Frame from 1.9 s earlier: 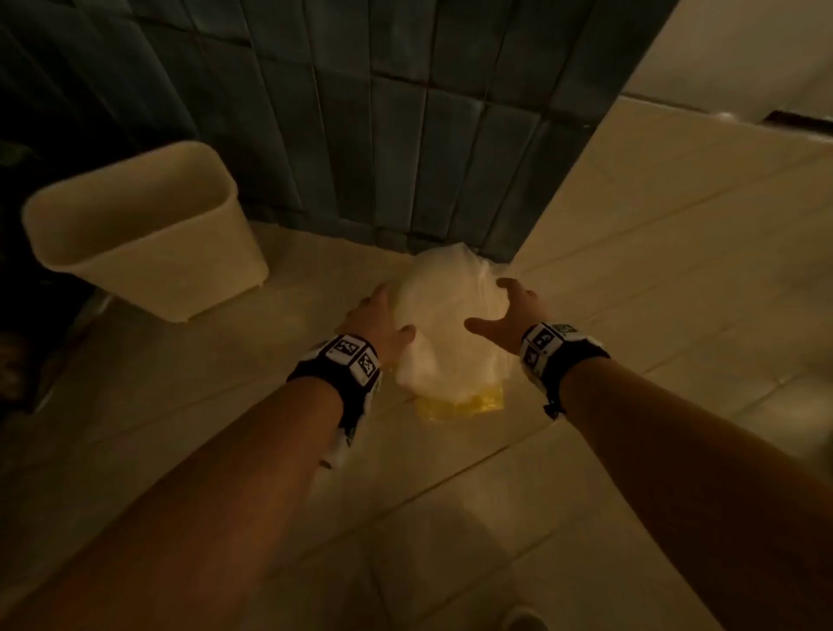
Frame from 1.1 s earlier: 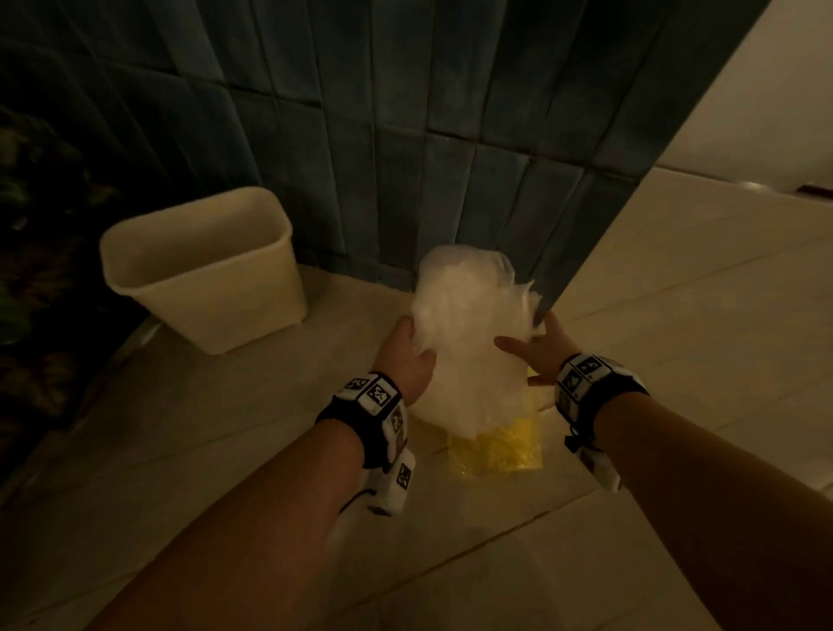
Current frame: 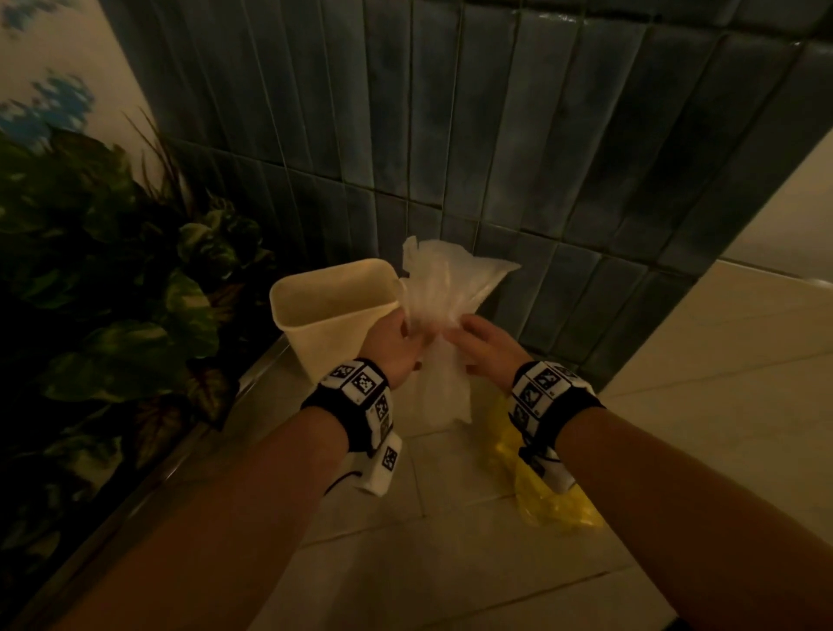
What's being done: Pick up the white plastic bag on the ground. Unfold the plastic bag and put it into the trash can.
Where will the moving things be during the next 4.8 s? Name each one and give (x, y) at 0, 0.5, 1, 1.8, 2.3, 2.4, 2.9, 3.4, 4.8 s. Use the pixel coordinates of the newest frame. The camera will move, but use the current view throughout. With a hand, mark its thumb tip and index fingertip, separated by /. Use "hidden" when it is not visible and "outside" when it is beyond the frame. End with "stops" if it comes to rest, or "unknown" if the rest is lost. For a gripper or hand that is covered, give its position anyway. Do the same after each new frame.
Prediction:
translucent white plastic bag: (440, 319) (454, 311) (448, 306) (486, 305) (478, 299) (474, 300) (496, 314) (485, 341) (499, 303)
left hand: (438, 322)/(432, 314) (402, 312)/(392, 300) (379, 290)/(371, 271) (350, 214)/(334, 202) (514, 298)/(487, 292) (535, 356)/(501, 330) (496, 165)/(484, 221) (434, 186)/(435, 193) (525, 162)/(495, 207)
right hand: (438, 330)/(444, 328) (497, 332)/(502, 334) (541, 318)/(590, 280) (562, 156)/(566, 177) (582, 152)/(575, 171) (583, 147)/(575, 168) (546, 164)/(548, 160) (485, 268)/(509, 257) (542, 153)/(535, 181)

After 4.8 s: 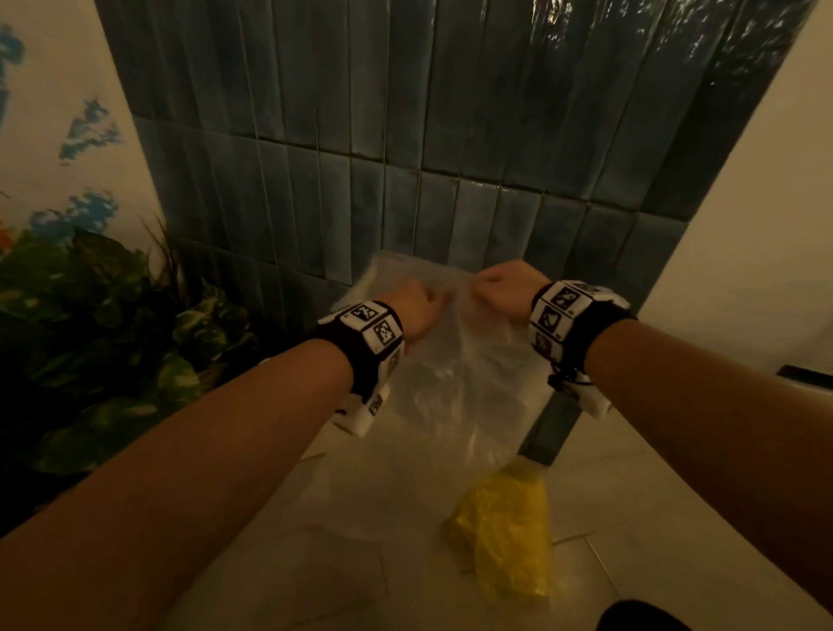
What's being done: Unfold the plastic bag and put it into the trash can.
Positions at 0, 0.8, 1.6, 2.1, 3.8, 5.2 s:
translucent white plastic bag: (442, 384) (439, 382) (400, 324) (346, 295) (349, 305) (341, 268)
cream plastic trash can: (308, 401) (308, 401) (308, 401) (308, 401) (301, 399) (297, 461)
left hand: (457, 288)/(441, 313) (342, 308)/(340, 309) (250, 198)/(256, 217) (113, 141)/(158, 169) (293, 409)/(290, 405) (323, 256)/(326, 270)
right hand: (469, 281)/(467, 297) (523, 288)/(537, 295) (450, 280)/(501, 246) (453, 231)/(454, 242) (368, 261)/(378, 249) (342, 187)/(356, 158)

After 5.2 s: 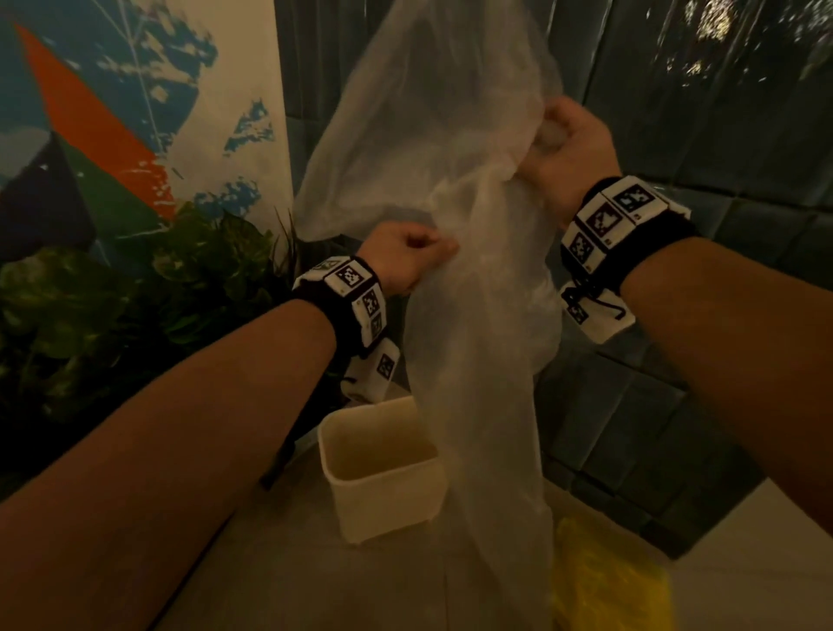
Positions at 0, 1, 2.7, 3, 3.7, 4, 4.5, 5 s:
translucent white plastic bag: (469, 254) (392, 228) (399, 285) (421, 279) (423, 295) (409, 301) (382, 311) (368, 321)
left hand: (449, 240)/(451, 255) (334, 205)/(329, 226) (317, 270)/(289, 258) (364, 259)/(351, 261) (380, 428)/(361, 403) unknown
right hand: (491, 153)/(512, 122) (406, 268)/(420, 255) (431, 319)/(476, 265) (476, 295)/(467, 293) unknown

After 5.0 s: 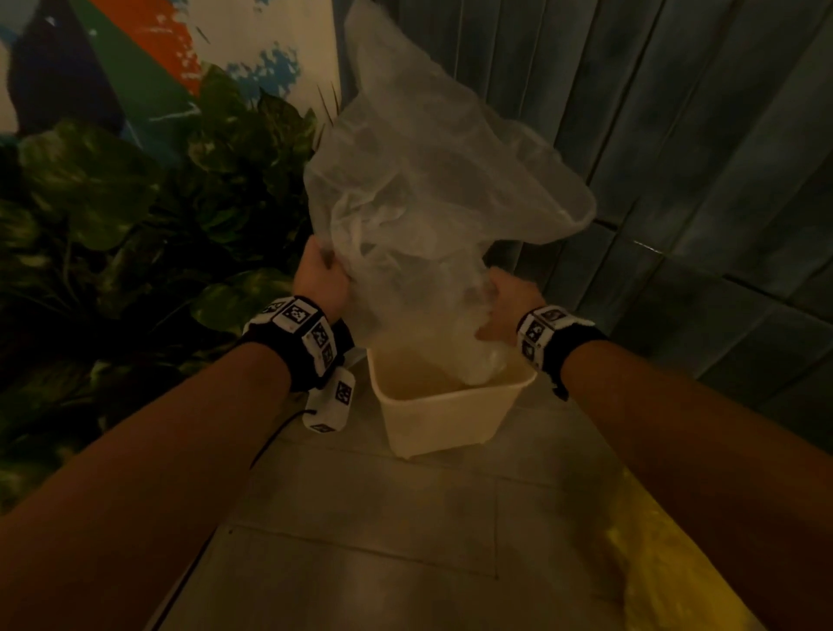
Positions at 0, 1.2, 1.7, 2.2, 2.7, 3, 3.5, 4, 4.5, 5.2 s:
translucent white plastic bag: (429, 221) (471, 256) (475, 266) (479, 278) (461, 276) (445, 277) (469, 294) (458, 290) stops
left hand: (346, 247)/(342, 234) (381, 305)/(391, 312) unknown
right hand: (474, 334)/(483, 293) (520, 250)/(545, 238) unknown

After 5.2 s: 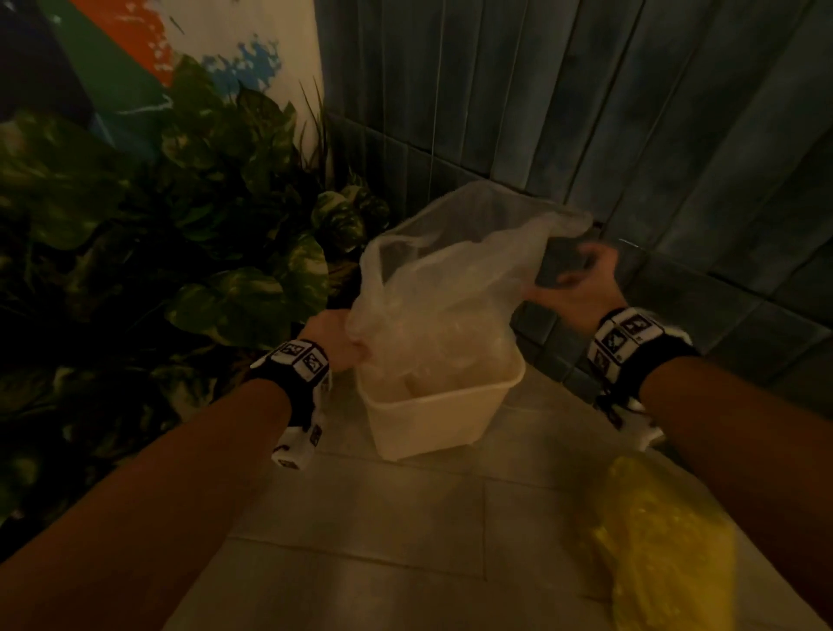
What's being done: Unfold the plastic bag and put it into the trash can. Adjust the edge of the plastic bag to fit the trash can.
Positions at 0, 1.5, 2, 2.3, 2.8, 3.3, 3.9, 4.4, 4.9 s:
translucent white plastic bag: (445, 293) (459, 318) (456, 325) (452, 337) (465, 325) (440, 308) (447, 321) (438, 321) (434, 344)
left hand: (371, 349)/(359, 336) (356, 347)/(359, 340) (369, 336)/(369, 323) (383, 369)/(375, 332) (428, 340)/(429, 292) (345, 317)/(372, 300) (391, 348)/(369, 314) (336, 327)/(332, 322) (347, 337)/(341, 341)
right hand: (516, 289)/(574, 245) (509, 341)/(505, 336) (499, 330)/(499, 310) (468, 358)/(485, 330) (519, 349)/(508, 341) (527, 272)/(515, 247) (488, 331)/(496, 300) (522, 288)/(537, 284) (517, 320)/(521, 326)

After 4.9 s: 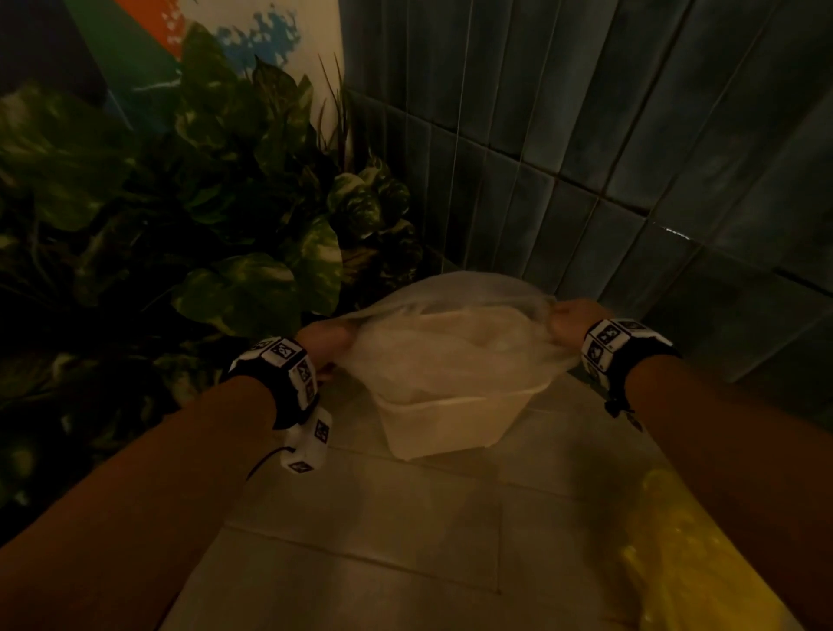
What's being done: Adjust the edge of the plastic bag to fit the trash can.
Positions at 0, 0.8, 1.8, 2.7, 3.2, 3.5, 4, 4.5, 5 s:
translucent white plastic bag: (453, 341) (455, 336) (451, 362) (451, 364) (447, 365) (443, 367) (457, 376) (476, 437) (471, 447)
cream plastic trash can: (454, 396) (454, 396) (454, 396) (454, 396) (454, 396) (454, 396) (457, 394) (476, 460) (473, 467)
left hand: (360, 330)/(354, 334) (360, 314)/(373, 316) (364, 382)/(346, 342) (379, 429)/(345, 351) (365, 417)/(345, 360) (371, 328)/(366, 320) (385, 341)/(388, 317) (410, 407)/(405, 340) (394, 413)/(405, 335)
right hand: (545, 318)/(550, 324) (536, 289)/(530, 294) (541, 349)/(552, 338) (531, 396)/(539, 381) (563, 326)/(552, 328) (513, 301)/(514, 297) (527, 342)/(511, 310) (552, 410)/(540, 367) (540, 378)/(537, 385)

